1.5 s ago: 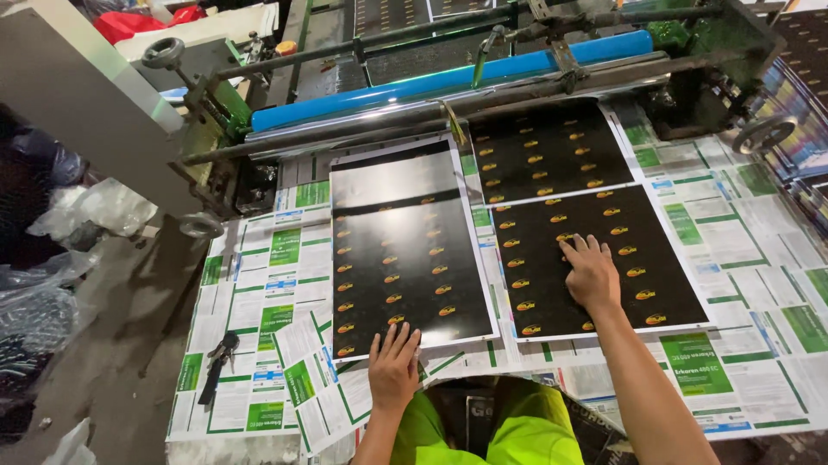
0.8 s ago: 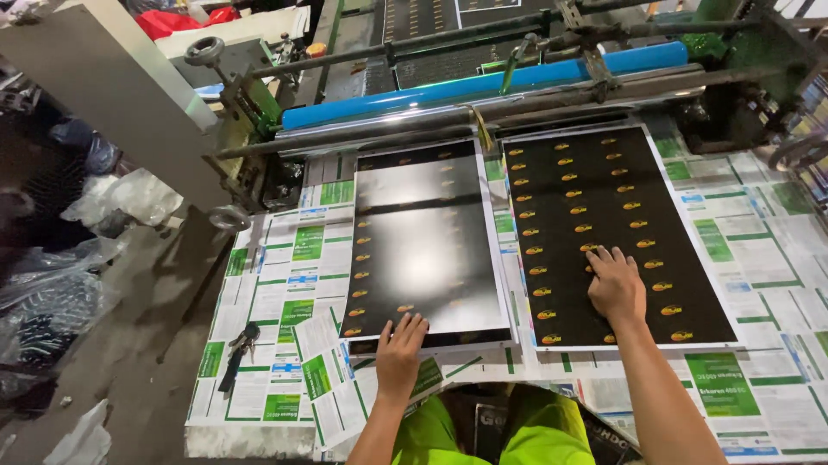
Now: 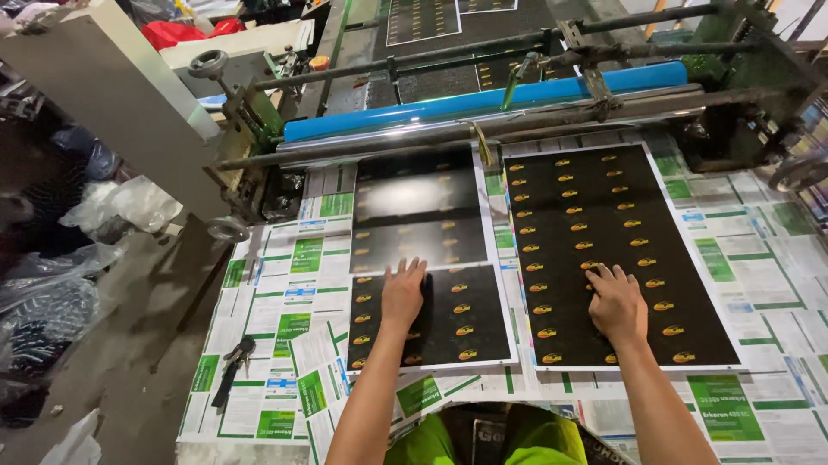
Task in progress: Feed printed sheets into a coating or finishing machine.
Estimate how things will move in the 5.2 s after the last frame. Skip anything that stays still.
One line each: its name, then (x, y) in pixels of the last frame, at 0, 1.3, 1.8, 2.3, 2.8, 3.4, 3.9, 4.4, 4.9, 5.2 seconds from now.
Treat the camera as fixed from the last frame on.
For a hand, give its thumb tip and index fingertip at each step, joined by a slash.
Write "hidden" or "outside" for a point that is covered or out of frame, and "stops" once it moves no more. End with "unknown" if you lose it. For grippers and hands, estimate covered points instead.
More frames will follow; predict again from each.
black printed sheet with gold logos: (418, 207) (430, 87) hidden hidden hidden hidden hidden hidden hidden hidden
black printed sheet with gold logos: (603, 249) (599, 258) (592, 209) (581, 170) (581, 170) hidden hidden hidden hidden hidden
black printed sheet with gold logos: (433, 314) (433, 314) (433, 314) (433, 314) (429, 267) (420, 237) (420, 210) (408, 192) hidden hidden
black printed sheet with gold logos: hidden hidden (633, 304) (633, 304) (633, 304) (633, 304) (633, 304) (633, 304) (549, 281) (578, 282)
left hand: (417, 282)/(425, 262) (441, 368)/(437, 344) (440, 370)/(437, 345) (437, 371)/(436, 344) (429, 356)/(431, 328) (417, 338)/(426, 316) (419, 287)/(428, 263) (445, 383)/(437, 347) (438, 377)/(434, 353) (434, 369)/(432, 351)
right hand: (602, 289)/(585, 271) (614, 377)/(598, 348) (602, 315)/(585, 289) (593, 285)/(584, 259) (596, 283)/(591, 263) (601, 280)/(592, 266) (606, 282)/(592, 267) (592, 370)/(590, 347) (627, 314)/(605, 298) (614, 383)/(598, 350)

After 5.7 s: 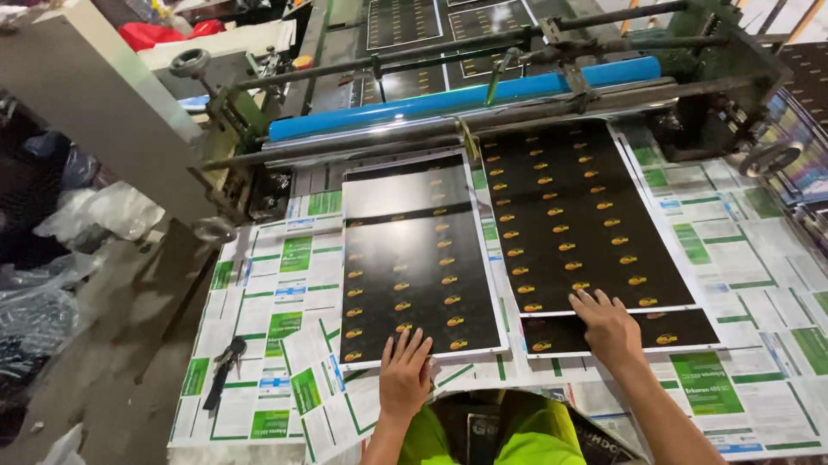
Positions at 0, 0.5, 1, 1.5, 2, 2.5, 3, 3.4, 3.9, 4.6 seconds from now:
black printed sheet with gold logos: (576, 213) (567, 190) (550, 159) hidden hidden hidden hidden hidden hidden hidden
black printed sheet with gold logos: (415, 258) (415, 258) (407, 272) (410, 244) (409, 215) (402, 180) hidden hidden hidden hidden
black printed sheet with gold logos: (634, 332) (634, 332) (634, 332) (634, 332) (634, 332) (634, 332) (586, 276) (589, 253) (576, 204) (560, 165)
left hand: (429, 360)/(429, 339) (431, 366)/(430, 344) (423, 366)/(424, 345) (415, 337)/(420, 319) (415, 293)/(420, 270) (445, 368)/(435, 335) (432, 365)/(431, 341) stops
right hand: (593, 326)/(575, 295) (576, 285)/(564, 257) (583, 281)/(573, 260) (581, 278)/(575, 263) (583, 280)/(571, 265) (577, 313)/(571, 290) (600, 350)/(591, 345) (600, 358)/(582, 335) (588, 303)/(569, 281) (584, 278)/(573, 256)

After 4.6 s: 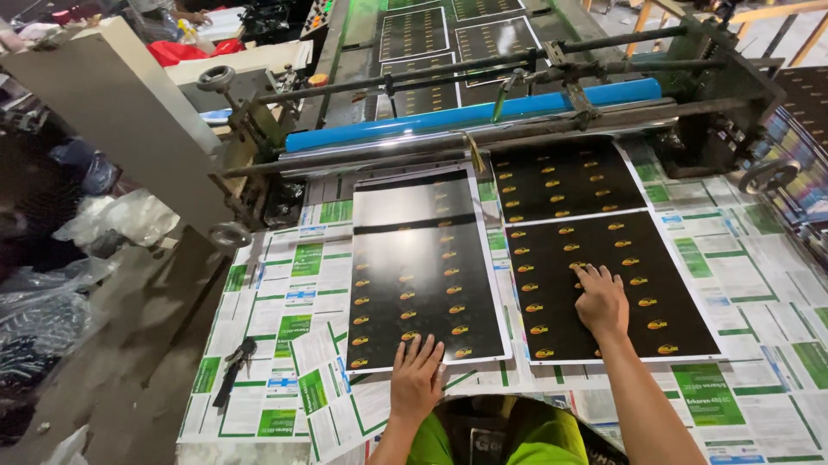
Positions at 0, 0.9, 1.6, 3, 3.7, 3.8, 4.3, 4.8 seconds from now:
black printed sheet with gold logos: (422, 269) (413, 242) (415, 205) hidden hidden hidden hidden hidden
black printed sheet with gold logos: (605, 284) (605, 284) (605, 284) (582, 223) (582, 205) (582, 201) (569, 161) (569, 161)
left hand: (441, 367)/(440, 344) (425, 324)/(432, 314) (450, 326)/(448, 303) (446, 368)/(441, 340) (446, 369)/(442, 341) (446, 369)/(443, 341) (436, 365)/(441, 339) (425, 374)/(438, 344)
right hand: (588, 288)/(577, 266) (589, 284)/(578, 269) (588, 294)/(582, 273) (603, 341)/(585, 314) (595, 310)/(579, 287) (592, 302)/(573, 276) (589, 288)/(579, 267) (592, 286)/(584, 269)

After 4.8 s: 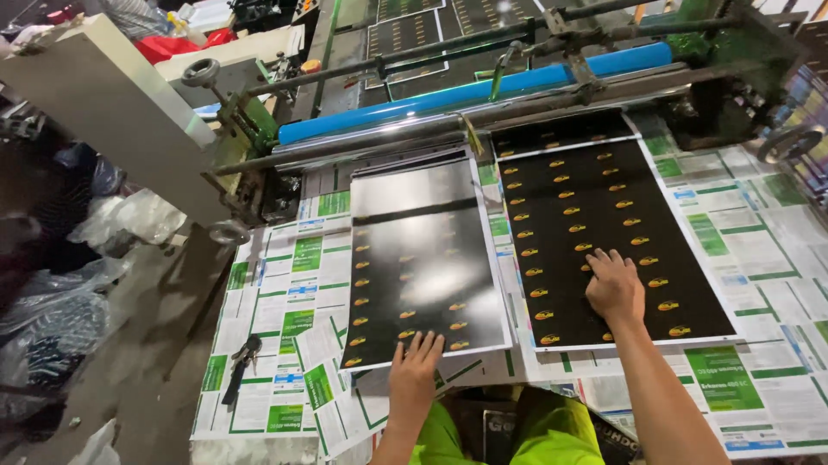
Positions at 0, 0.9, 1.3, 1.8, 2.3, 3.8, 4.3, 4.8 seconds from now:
black printed sheet with gold logos: (423, 258) (415, 211) (407, 183) hidden hidden hidden hidden hidden
black printed sheet with gold logos: (603, 239) (603, 239) (603, 239) (598, 244) (591, 235) (554, 137) hidden hidden
black printed sheet with gold logos: hidden (415, 295) (415, 295) (415, 295) (415, 295) (418, 249) (414, 213) (378, 189)
left hand: (428, 367)/(440, 336) (421, 289)/(432, 262) (456, 336)/(448, 309) (444, 355)/(439, 328) (447, 354)/(439, 328) (435, 350)/(441, 325) (428, 305)/(438, 287) (445, 335)/(440, 307)
right hand: (599, 272)/(590, 254) (598, 271)/(586, 256) (591, 292)/(588, 273) (614, 352)/(603, 343) (597, 352)/(585, 324) (587, 272)/(580, 254) (590, 270)/(578, 253) (585, 325)/(584, 302)

